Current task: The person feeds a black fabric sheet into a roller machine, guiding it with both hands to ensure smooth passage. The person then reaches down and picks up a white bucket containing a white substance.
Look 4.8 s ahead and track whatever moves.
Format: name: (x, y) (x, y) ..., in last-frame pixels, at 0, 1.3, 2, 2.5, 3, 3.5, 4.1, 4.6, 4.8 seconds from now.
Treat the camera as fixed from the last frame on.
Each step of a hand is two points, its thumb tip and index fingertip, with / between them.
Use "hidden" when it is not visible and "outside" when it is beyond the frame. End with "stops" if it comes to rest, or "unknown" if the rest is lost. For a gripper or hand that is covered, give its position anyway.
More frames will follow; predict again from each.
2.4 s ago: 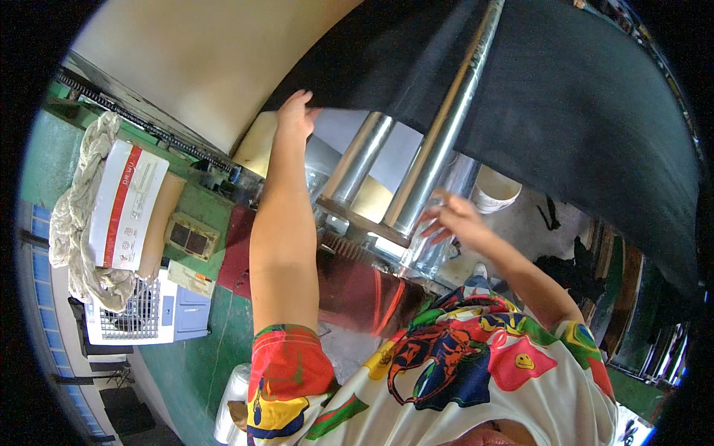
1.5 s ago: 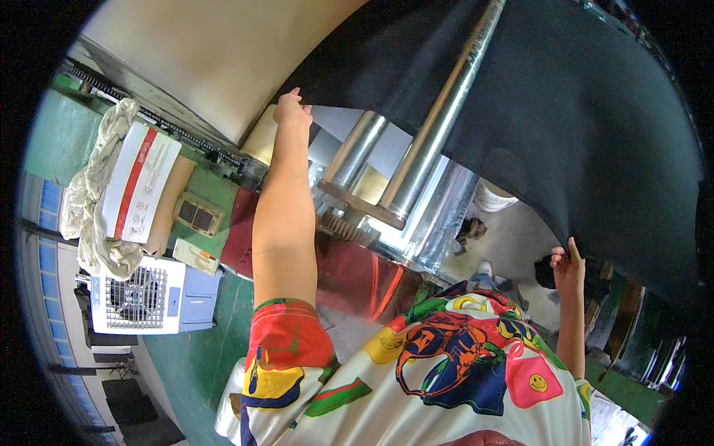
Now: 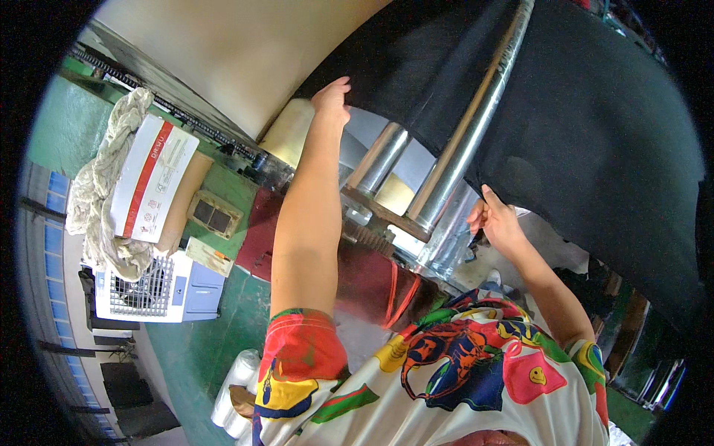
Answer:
black fabric sheet: (535, 117) (542, 133) (539, 124) (534, 127) (532, 121) (570, 129) (597, 160) (540, 130) (537, 122)
left hand: (350, 81)/(347, 77) (354, 89)/(354, 79) (335, 87)/(332, 85) (346, 85)/(346, 80) (332, 84)/(332, 81) (324, 86)/(327, 83) (305, 89)/(306, 84) (344, 87)/(342, 76) (333, 89)/(331, 83)
right hand: (491, 188)/(474, 213) (569, 266)/(555, 271) (537, 229)/(518, 255) (492, 205)/(475, 239) (447, 190)/(436, 204) (552, 196)/(534, 192) (587, 259)/(577, 253) (554, 243)/(539, 243) (551, 231)/(534, 242)

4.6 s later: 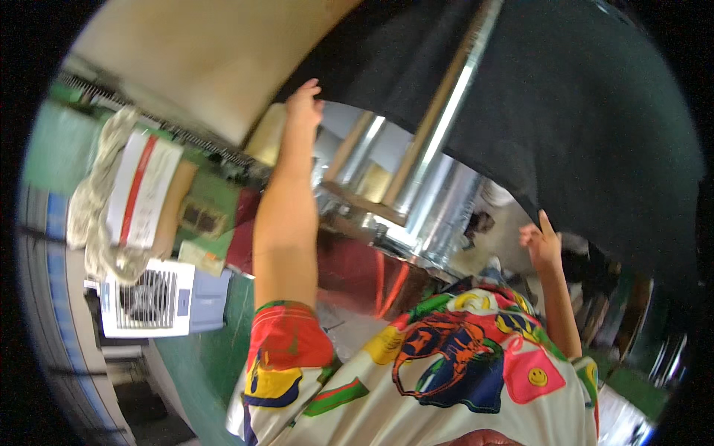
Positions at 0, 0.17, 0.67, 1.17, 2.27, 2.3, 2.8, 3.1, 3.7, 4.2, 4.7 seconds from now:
black fabric sheet: (513, 106) (509, 98) (509, 90) (512, 89) (534, 96) (534, 95) (532, 86) (526, 85) (527, 75) (524, 67) (527, 96)
left hand: (319, 89)/(316, 79) (308, 93)/(306, 87) (312, 86)/(312, 86) (323, 90)/(321, 81) (314, 93)/(313, 87) (316, 93)/(315, 87) (337, 81)/(333, 81) (330, 81)/(328, 83) (316, 85)/(314, 85) (314, 92)/(313, 85) (306, 91)/(305, 90)
right hand: (542, 219)/(528, 220) (538, 206)/(522, 220) (498, 181)/(483, 208) (448, 160)/(435, 182) (568, 232)/(556, 241) (564, 230)/(551, 242) (534, 212)/(522, 228) (509, 194)/(496, 221) (461, 180)/(448, 176) (640, 210)/(636, 206) (577, 260)/(567, 272)

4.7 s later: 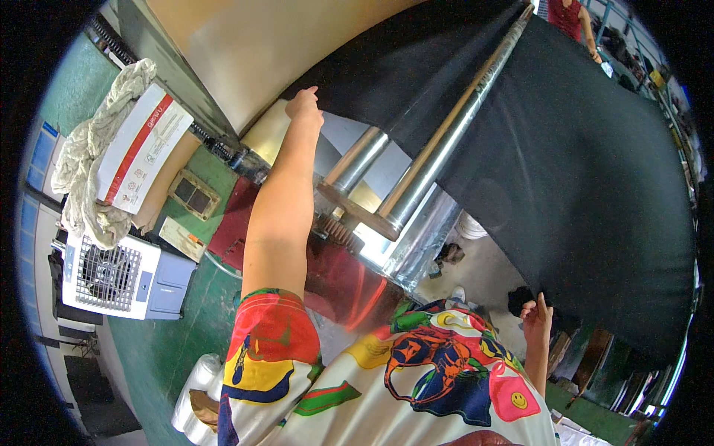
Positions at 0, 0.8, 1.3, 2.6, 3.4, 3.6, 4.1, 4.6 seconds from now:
black fabric sheet: (524, 139) (523, 137) (519, 132) (517, 135) (514, 138) (507, 136) (512, 138) (512, 128)
left hand: (315, 93)/(315, 92) (342, 89)/(341, 85) (331, 89)/(329, 87) (341, 95)/(343, 86) (317, 95)/(316, 89) (339, 92)/(340, 86) (334, 91)/(330, 88) (327, 95)/(330, 86)
right hand: (546, 295)/(535, 305) (515, 248)/(500, 273) (477, 219)/(466, 245) (563, 273)/(555, 269) (516, 244)/(500, 252) (502, 238)/(483, 245) (467, 210)/(446, 232) (440, 188)/(425, 192)

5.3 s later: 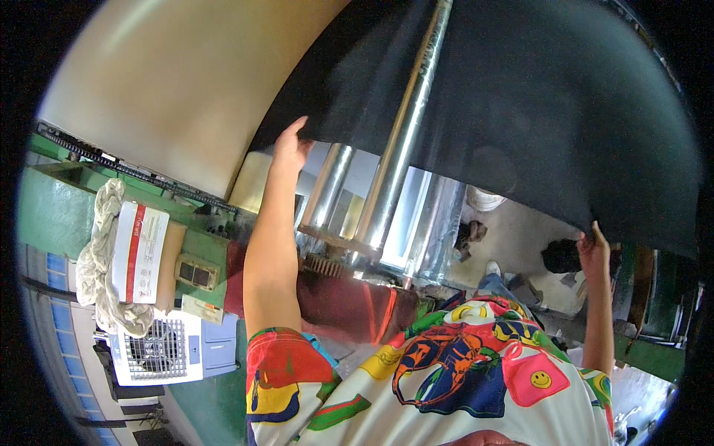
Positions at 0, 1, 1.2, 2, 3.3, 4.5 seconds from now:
black fabric sheet: (474, 106) (470, 111) (468, 111) (473, 130) (470, 145) (463, 111)
left hand: (301, 127)/(303, 116) (281, 134)/(282, 127) (289, 128)/(290, 124) (294, 129)/(295, 119) (284, 130)/(285, 121) (290, 130)/(287, 124)
right hand: (598, 222)/(587, 224) (517, 217)/(505, 236) (499, 210)/(487, 237) (423, 187)/(409, 198) (553, 233)/(539, 234) (447, 195)/(441, 228)

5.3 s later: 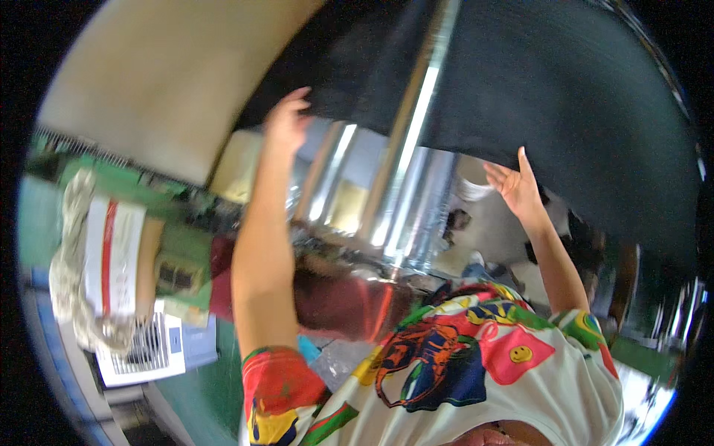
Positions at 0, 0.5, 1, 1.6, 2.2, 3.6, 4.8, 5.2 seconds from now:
black fabric sheet: (491, 84) (554, 123) (541, 129) (478, 101) (482, 91) (491, 104) (479, 99) (478, 93)
left hand: (300, 103)/(304, 91) (273, 107)/(277, 98) (230, 133)/(229, 125) (274, 109)/(272, 103) (278, 107)/(278, 103) (277, 111)/(278, 102) (291, 102)/(292, 95) (293, 105)/(296, 92)
right hand: (524, 154)/(501, 157) (592, 221)/(584, 218) (537, 239)/(522, 247) (521, 226)/(510, 252) (470, 198)/(461, 230) (550, 240)/(539, 244) (477, 195)/(469, 225) (449, 173)/(438, 197)

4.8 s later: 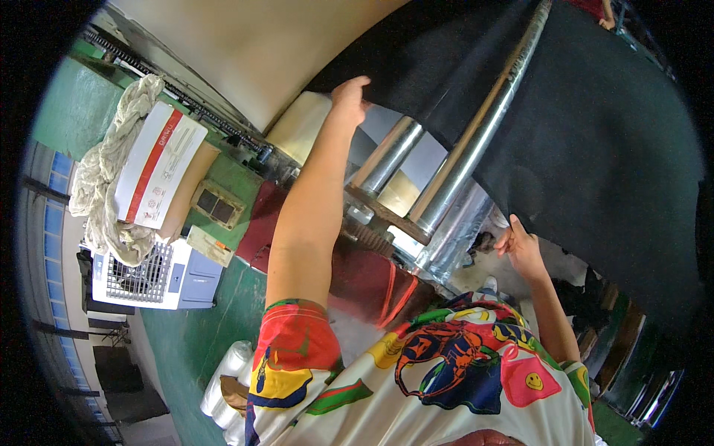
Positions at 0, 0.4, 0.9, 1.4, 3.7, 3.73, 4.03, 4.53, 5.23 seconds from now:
black fabric sheet: (541, 128) (541, 122) (545, 125) (543, 132) (543, 117) (542, 117) (548, 114) (541, 137) (548, 132)
left hand: (366, 82)/(368, 76) (368, 86)/(373, 75) (359, 85)/(362, 75) (362, 82)/(364, 71) (374, 87)/(377, 77) (381, 87)/(385, 77) (340, 95)/(339, 82) (340, 89)/(339, 78) (360, 84)/(364, 76)
right hand: (517, 217)/(502, 242) (498, 189)/(482, 208) (628, 249)/(618, 239) (607, 281)/(599, 280) (555, 191)/(540, 185) (572, 198)/(556, 191) (627, 257)/(619, 253) (563, 275)/(550, 290) (530, 232)/(517, 258)

